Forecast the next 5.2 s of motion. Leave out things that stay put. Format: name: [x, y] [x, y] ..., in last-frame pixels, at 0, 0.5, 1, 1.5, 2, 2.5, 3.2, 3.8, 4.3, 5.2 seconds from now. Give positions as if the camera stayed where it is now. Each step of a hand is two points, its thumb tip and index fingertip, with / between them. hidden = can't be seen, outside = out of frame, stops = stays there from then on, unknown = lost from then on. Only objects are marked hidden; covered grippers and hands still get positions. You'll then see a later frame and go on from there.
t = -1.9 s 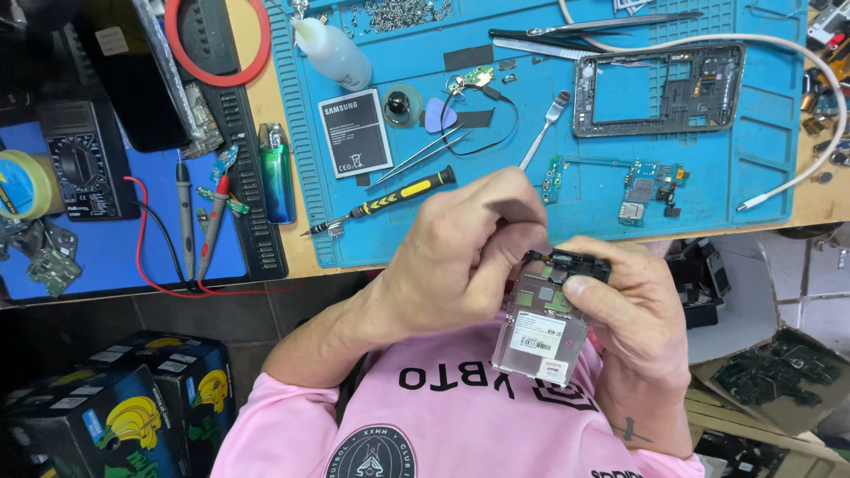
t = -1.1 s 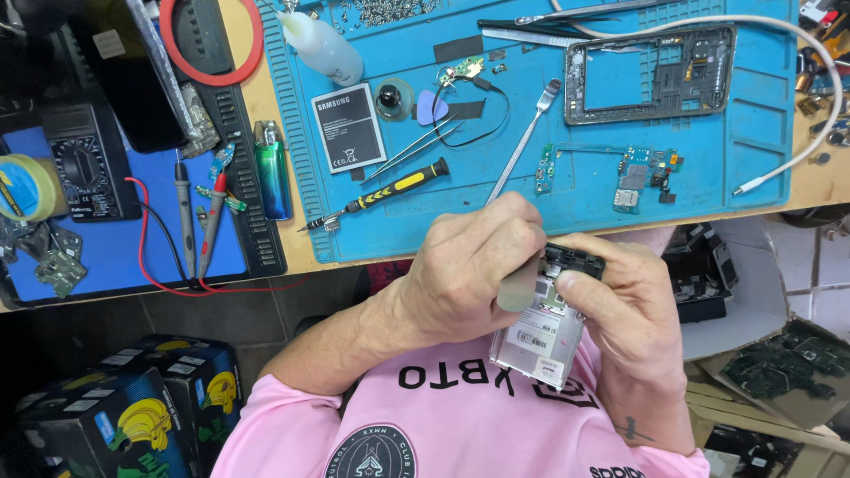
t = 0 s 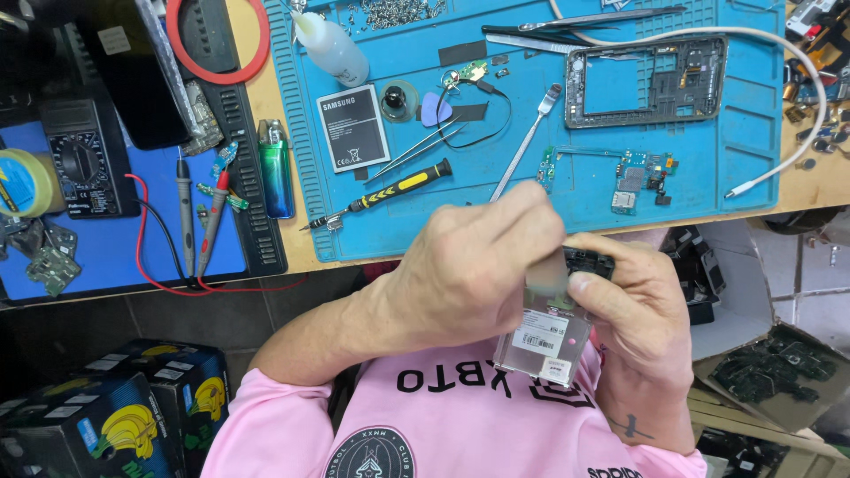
metal phone chassis plate with white labels and black end: [550, 316] [548, 318] [553, 316] [550, 321] [554, 317] [561, 302] [550, 314] [546, 320] [551, 312] [543, 280]
flat metal pry tool: [545, 270] [535, 255] [531, 217] [531, 217] [517, 266] [484, 310] [466, 317] [535, 251] [549, 200] [522, 148]
left hand: [513, 245]/[536, 253] [504, 244]/[527, 245] [545, 220]/[542, 240] [533, 235]/[531, 254] [501, 246]/[542, 269] [537, 300]/[532, 288] [520, 298]/[520, 298] [537, 236]/[537, 250] [548, 213]/[532, 225] [538, 170]/[540, 184]
right hand: [573, 281]/[552, 251] [561, 282]/[537, 246] [570, 284]/[542, 260] [559, 301]/[542, 274] [570, 309]/[558, 283] [567, 309]/[555, 273] [572, 322]/[554, 283] [569, 301]/[559, 263] [568, 275]/[546, 251] [548, 263]/[533, 254]

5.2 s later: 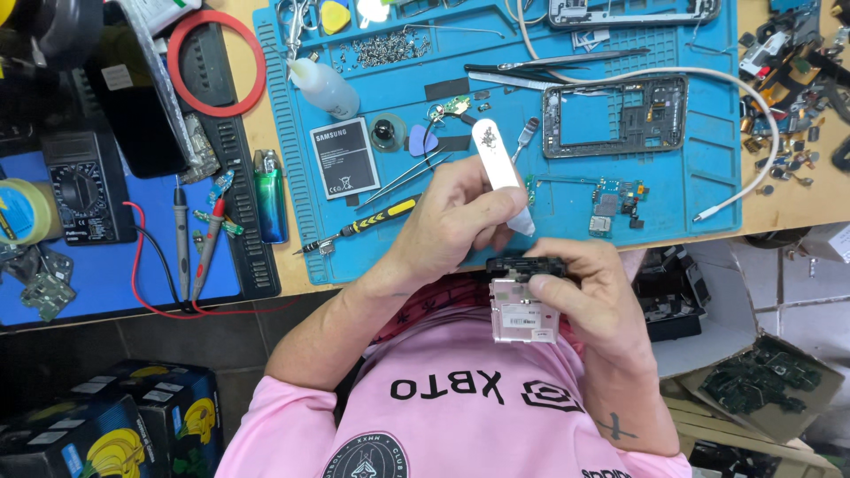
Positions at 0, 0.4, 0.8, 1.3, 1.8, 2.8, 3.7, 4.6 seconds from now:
metal phone chassis plate with white labels and black end: [526, 299] [623, 279] [636, 280] [709, 293] [743, 298] [718, 281] [504, 227] [525, 232]
flat metal pry tool: [502, 175] [464, 172] [557, 220] [625, 225] [574, 251] [669, 211] [407, 240] [492, 239]
left hand: [518, 196]/[520, 208] [504, 194]/[502, 206] [540, 228]/[555, 226] [620, 213]/[609, 207] [575, 245]/[553, 237] [690, 221]/[693, 222] [424, 224]/[452, 215] [499, 236]/[511, 230]
right hand: [531, 283]/[517, 274] [659, 279]/[635, 268] [668, 260]/[657, 241] [741, 276]/[725, 258] [774, 287]/[769, 265] [765, 261]/[745, 231] [503, 216]/[512, 191] [517, 242]/[535, 225]

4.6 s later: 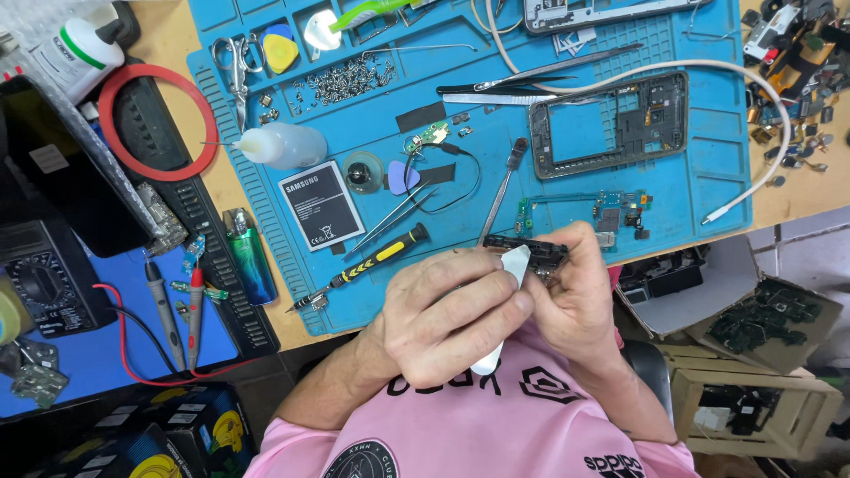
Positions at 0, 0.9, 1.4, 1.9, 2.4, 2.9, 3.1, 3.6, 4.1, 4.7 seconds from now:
metal phone chassis plate with white labels and black end: [529, 256] [526, 293] [533, 292] [537, 290] [545, 272] [543, 250] [543, 246] [544, 251] [550, 250] [550, 258]
flat metal pry tool: [501, 308] [506, 301] [517, 298] [521, 297] [452, 309] [442, 276] [442, 272] [439, 230] [460, 239] [445, 214]
left hand: [508, 304]/[521, 297] [503, 327]/[504, 328] [508, 328]/[511, 324] [515, 322]/[518, 321] [490, 308]/[463, 305] [492, 253]/[471, 268] [489, 245]/[472, 261] [493, 222]/[472, 225] [508, 231]/[489, 239] [501, 228]/[478, 226]
right hand: [521, 268]/[538, 248] [510, 292]/[504, 278] [515, 290]/[512, 273] [514, 294]/[532, 301] [520, 271]/[535, 250] [514, 248]/[532, 230] [518, 251]/[530, 227] [520, 236]/[521, 237] [529, 228]/[523, 239] [529, 234]/[519, 251]

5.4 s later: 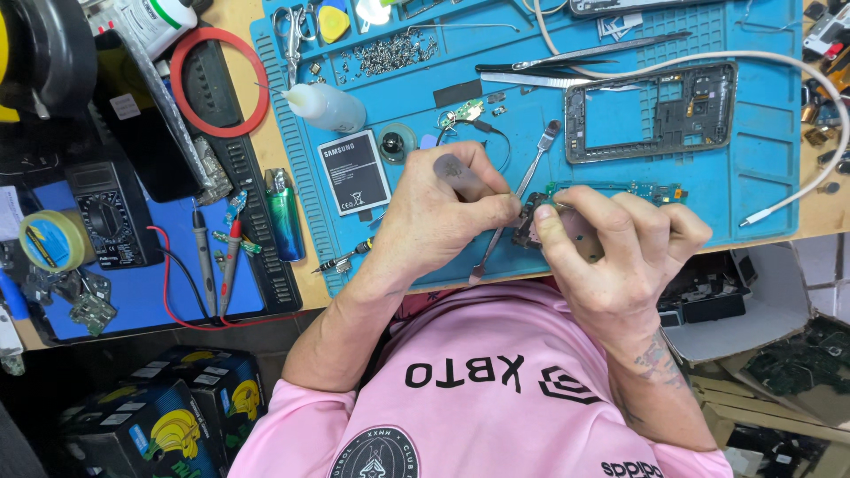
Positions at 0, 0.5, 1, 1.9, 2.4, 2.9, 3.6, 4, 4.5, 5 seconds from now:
metal phone chassis plate with white labels and black end: [566, 228] [570, 215] [596, 200] outside [721, 281] [543, 221] [552, 229] [541, 248] [507, 283] [503, 299]
flat metal pry tool: [467, 182] [533, 223] [605, 243] [560, 249] [535, 253] [429, 258] [429, 267] [438, 281] [449, 298] [461, 294]
left hand: [517, 207]/[496, 204] [519, 209]/[517, 212] [559, 193]/[560, 223] outside [564, 241]/[572, 253] [445, 260]/[461, 258] [450, 259]/[460, 246] [450, 258]/[462, 249] [479, 290]/[471, 296] [481, 296]/[469, 309]
right hand: [553, 202]/[538, 222] [556, 213]/[581, 187] [600, 195]/[603, 190] outside [716, 291]/[703, 226] [603, 202]/[527, 170] [639, 207]/[535, 170] [577, 208]/[550, 190] [537, 269]/[529, 248] [556, 272]/[536, 296]

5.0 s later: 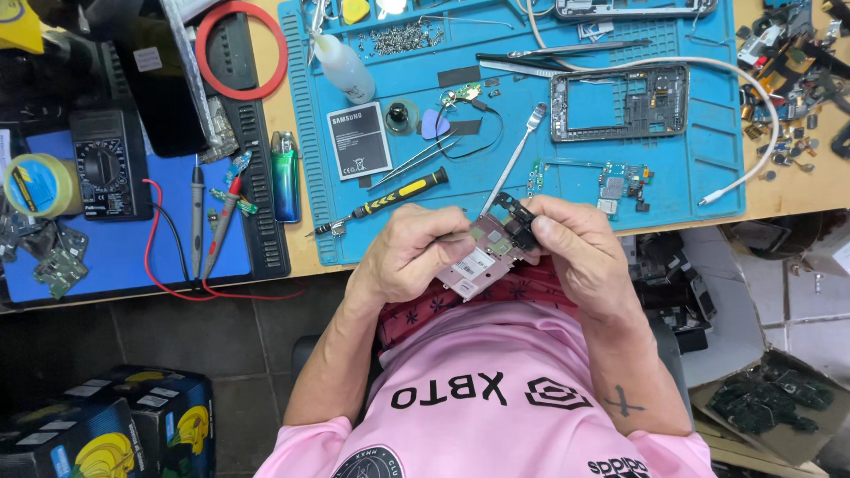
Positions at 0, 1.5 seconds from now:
flat metal pry tool: [450, 238] [465, 249]
left hand: [470, 237]/[457, 256] [484, 248]/[469, 264]
right hand: [538, 218]/[519, 247] [535, 237]/[509, 225]

